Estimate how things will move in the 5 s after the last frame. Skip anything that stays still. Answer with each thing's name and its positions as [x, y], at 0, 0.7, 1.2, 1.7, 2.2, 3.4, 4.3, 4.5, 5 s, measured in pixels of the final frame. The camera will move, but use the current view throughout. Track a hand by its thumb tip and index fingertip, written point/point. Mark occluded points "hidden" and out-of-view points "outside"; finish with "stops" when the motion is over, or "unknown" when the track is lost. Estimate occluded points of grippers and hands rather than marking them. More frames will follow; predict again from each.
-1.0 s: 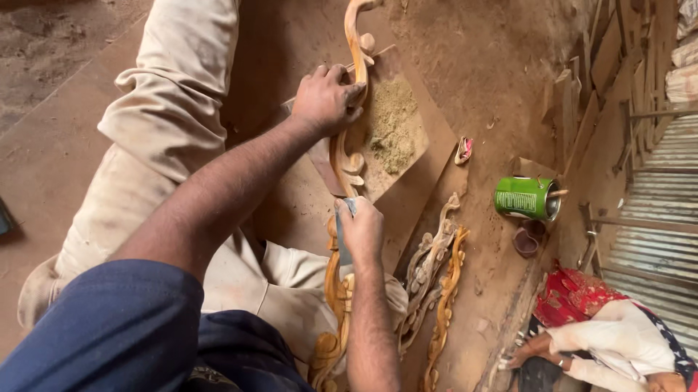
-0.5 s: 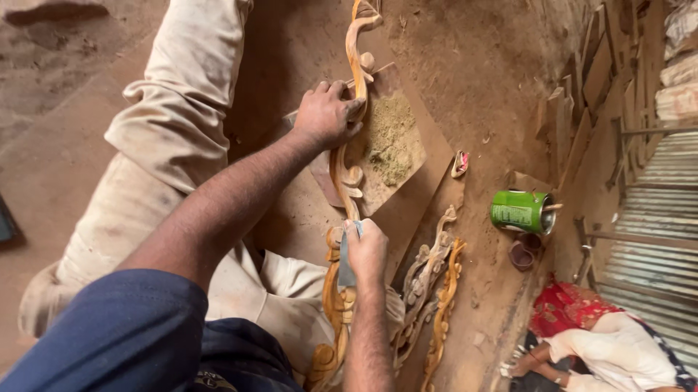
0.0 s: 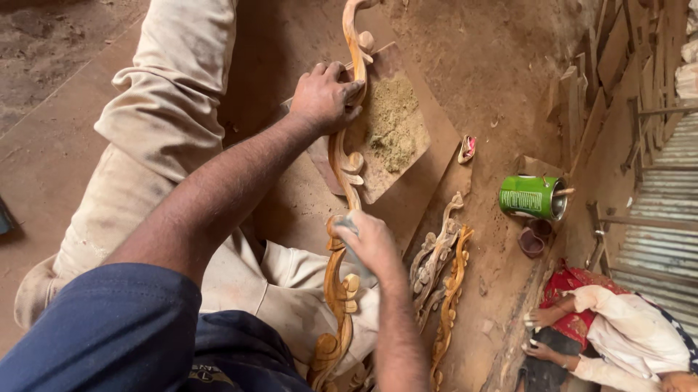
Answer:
gray piece of sandpaper: [351, 237] [351, 228] [340, 228] [358, 231] [351, 240] [343, 243] [371, 234] [352, 276] [347, 276]
right hand: [337, 226]/[346, 226] [345, 225]/[353, 228] [331, 232]/[343, 231] [362, 235]/[355, 234] [353, 246]/[349, 243] [353, 247]/[342, 244] [370, 228]/[371, 229] [346, 253]/[348, 256] [345, 259]/[348, 258]

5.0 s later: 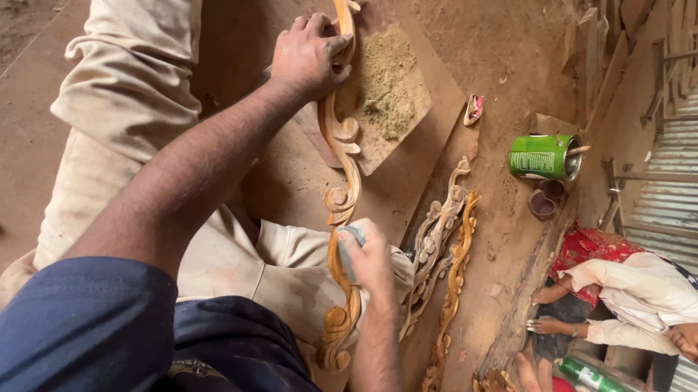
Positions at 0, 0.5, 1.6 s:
gray piece of sandpaper: [348, 250] [349, 207] [351, 250]
right hand: [344, 233]/[349, 233] [354, 222]/[352, 226] [356, 218]/[360, 227]

